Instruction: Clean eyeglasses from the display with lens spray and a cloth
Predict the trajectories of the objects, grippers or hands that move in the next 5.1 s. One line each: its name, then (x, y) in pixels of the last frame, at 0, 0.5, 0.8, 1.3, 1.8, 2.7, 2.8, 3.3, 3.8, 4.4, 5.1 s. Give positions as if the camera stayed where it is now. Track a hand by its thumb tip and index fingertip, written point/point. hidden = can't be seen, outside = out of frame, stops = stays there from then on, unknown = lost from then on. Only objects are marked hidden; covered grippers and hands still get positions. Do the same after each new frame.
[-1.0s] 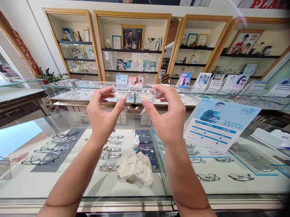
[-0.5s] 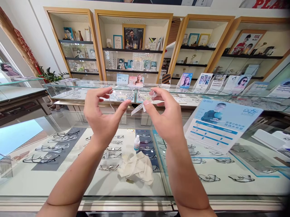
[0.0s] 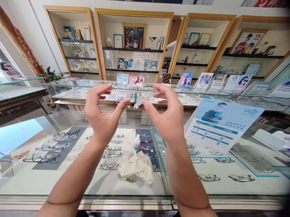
thin metal-rimmed eyeglasses with clear temples: (134, 95) (136, 94) (135, 93) (134, 92) (133, 92) (136, 93) (136, 93) (134, 95) (134, 99) (138, 99) (127, 94)
left hand: (131, 101)/(113, 87) (131, 99)/(116, 86) (129, 98)/(112, 86) (129, 100)/(109, 84) (127, 99)/(107, 84) (131, 102)/(111, 86) (130, 102)/(111, 85) (130, 101)/(109, 83) (133, 107)/(119, 84) (134, 105)/(120, 83) (138, 102)/(132, 107)
right hand: (146, 102)/(151, 86) (147, 100)/(152, 84) (147, 100)/(152, 80) (160, 90)/(152, 83) (158, 90)/(153, 84) (162, 88)/(148, 85) (163, 87)/(149, 86) (156, 92)/(153, 91) (151, 96)/(148, 95) (142, 100)/(142, 102) (133, 106)/(127, 104)

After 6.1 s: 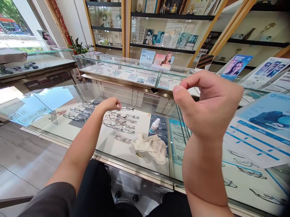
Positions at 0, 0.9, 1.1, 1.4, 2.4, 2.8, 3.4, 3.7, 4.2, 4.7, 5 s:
black-rimmed eyeglasses: hidden hidden hidden (130, 101) (143, 96) (157, 100) (153, 109) (150, 108) (150, 107) (152, 108) (153, 110)
left hand: (119, 110)/(119, 110) (124, 108)/(125, 109) (125, 109)/(126, 110) (126, 105)/(129, 103) (137, 102)/(144, 98) (150, 112)/(158, 102) (152, 112)/(149, 109) (150, 110)/(148, 111) (150, 109)/(148, 111) (151, 110)/(149, 113) (153, 113)/(150, 115)
right hand: (176, 85)/(181, 98) (167, 90)/(168, 98) (169, 92)/(169, 97) (170, 92)/(171, 98) (164, 107)/(163, 108) (157, 110)/(159, 109) (155, 111)/(154, 113) (153, 112)/(153, 115) (173, 107)/(172, 105) (178, 107)/(178, 103) (155, 113)/(160, 112)

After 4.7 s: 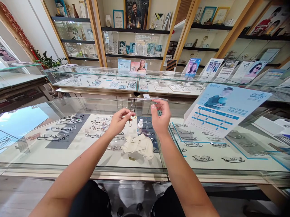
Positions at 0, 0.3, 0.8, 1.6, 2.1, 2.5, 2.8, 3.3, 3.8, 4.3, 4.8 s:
black-rimmed eyeglasses: (133, 111) (134, 112) (136, 108) (135, 109) (153, 102) (155, 102) (154, 102) (147, 107) (134, 113) (138, 111) (144, 108)
small white lens spray bottle: (140, 127) (140, 127) (140, 127) (140, 127) (140, 127) (140, 127) (140, 127) (125, 113) stops
left hand: (133, 112)/(132, 116) (135, 114)/(133, 117) (128, 109)/(128, 111) (134, 115)/(133, 117) (131, 112)/(127, 116) (138, 121)/(137, 115) (141, 131)/(142, 128) (132, 115)/(128, 112) (123, 104)/(127, 115) (124, 106)/(127, 114) (128, 112)/(128, 114)
right hand: (153, 106)/(153, 102) (136, 114)/(140, 112) (144, 113)/(147, 107) (129, 121)/(129, 115) (148, 106)/(144, 105) (151, 104)/(147, 105) (151, 104)/(145, 107) (145, 106)/(140, 110) (134, 114)/(130, 121) (137, 110)/(133, 116) (145, 106)/(139, 110)

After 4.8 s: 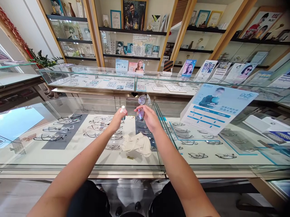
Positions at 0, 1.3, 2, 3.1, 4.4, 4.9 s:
black-rimmed eyeglasses: (142, 107) (146, 104) (145, 105) (140, 108) (136, 109) (134, 110)
small white lens spray bottle: (123, 113) (127, 118) (127, 118) hidden hidden hidden
cream cleaning cloth: (136, 144) (136, 144) (137, 143) (132, 124) (130, 128) (130, 129)
left hand: (126, 111)/(126, 114) (122, 112)/(121, 112) (138, 136)/(135, 139) (128, 113)/(124, 116) (136, 116)/(135, 115) (136, 117)/(136, 119)
right hand: (142, 105)/(137, 109) (148, 102)/(142, 106) (146, 102)/(141, 106) (141, 107)/(136, 111) (136, 110)/(130, 112) (135, 110)/(129, 114)

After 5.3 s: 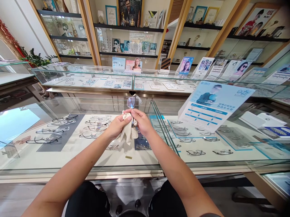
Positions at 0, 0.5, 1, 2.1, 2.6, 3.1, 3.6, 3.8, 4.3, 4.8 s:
black-rimmed eyeglasses: (130, 110) (132, 110) (129, 110) (129, 110) (130, 111) (132, 109) (134, 109) (135, 108) (129, 112) (129, 115)
cream cleaning cloth: (127, 129) (127, 129) (126, 129) (127, 126) (127, 129) (128, 126) (126, 128) (125, 123) (125, 124) (123, 120)
left hand: (132, 117)/(132, 121) (132, 115)/(132, 118) (128, 111)/(129, 119) (133, 116)/(132, 116) (127, 111)/(132, 114) (133, 117)/(133, 113) (128, 111)/(132, 118) (124, 109)/(127, 117) (125, 109)/(125, 119) (119, 105)/(126, 111)
right hand: (131, 110)/(125, 113) (130, 110)/(123, 113) (130, 111)/(124, 111) (129, 111)/(125, 112) (130, 112)/(127, 113) (131, 110)/(129, 111) (133, 111)/(132, 112) (137, 109)/(135, 112) (130, 114)/(130, 117) (130, 116)/(129, 119)

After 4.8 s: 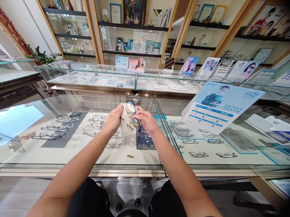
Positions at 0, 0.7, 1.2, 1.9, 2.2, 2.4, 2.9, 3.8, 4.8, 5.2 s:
black-rimmed eyeglasses: (132, 115) (130, 116) (128, 119) (133, 119) (131, 120) (131, 120) (131, 119) (146, 107) (140, 114) (139, 117)
cream cleaning cloth: (126, 119) (127, 118) (125, 120) (127, 122) (125, 125) (125, 126) (126, 122) (129, 124) (140, 145) (140, 145)
left hand: (123, 103)/(130, 110) (134, 115)/(129, 113) (133, 112)/(127, 115) (133, 117)/(130, 112) (132, 111)/(127, 116) (127, 106)/(126, 116) (132, 113)/(127, 114) (125, 106)/(130, 110) (134, 117)/(126, 99) (135, 119)/(133, 104)
right hand: (134, 115)/(133, 119) (130, 117)/(129, 120) (127, 123)/(126, 125) (134, 118)/(133, 122) (131, 121)/(130, 124) (131, 120)/(130, 124) (131, 119)/(130, 123) (148, 106)/(147, 109) (140, 114)/(142, 118) (139, 118)/(142, 121)

